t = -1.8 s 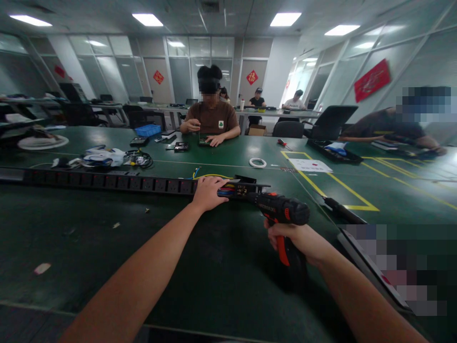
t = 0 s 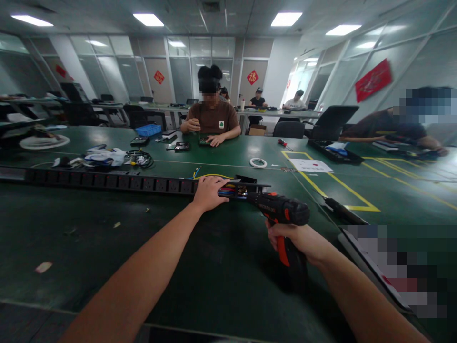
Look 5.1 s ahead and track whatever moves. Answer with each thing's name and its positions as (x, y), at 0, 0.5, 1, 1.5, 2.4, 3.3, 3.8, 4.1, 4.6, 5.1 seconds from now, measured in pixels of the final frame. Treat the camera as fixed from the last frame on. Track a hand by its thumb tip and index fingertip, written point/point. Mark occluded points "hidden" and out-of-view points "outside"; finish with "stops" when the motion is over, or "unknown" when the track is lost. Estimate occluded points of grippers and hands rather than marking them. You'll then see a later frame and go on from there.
right hand: (270, 233)/(271, 232) (270, 234)/(271, 233) (270, 235)/(271, 232) (271, 235)/(271, 232) (269, 234)/(273, 234) (268, 231)/(260, 221) (269, 235)/(269, 232) stops

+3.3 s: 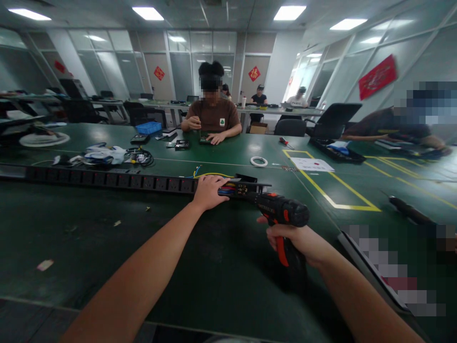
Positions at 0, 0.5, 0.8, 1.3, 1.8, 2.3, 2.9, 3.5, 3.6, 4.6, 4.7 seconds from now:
right hand: (267, 232)/(259, 221) (268, 235)/(268, 232) (268, 234)/(270, 233) (269, 234)/(271, 233) (268, 234)/(269, 232) (269, 236)/(265, 230) (268, 235)/(265, 230) (267, 234)/(269, 232) stops

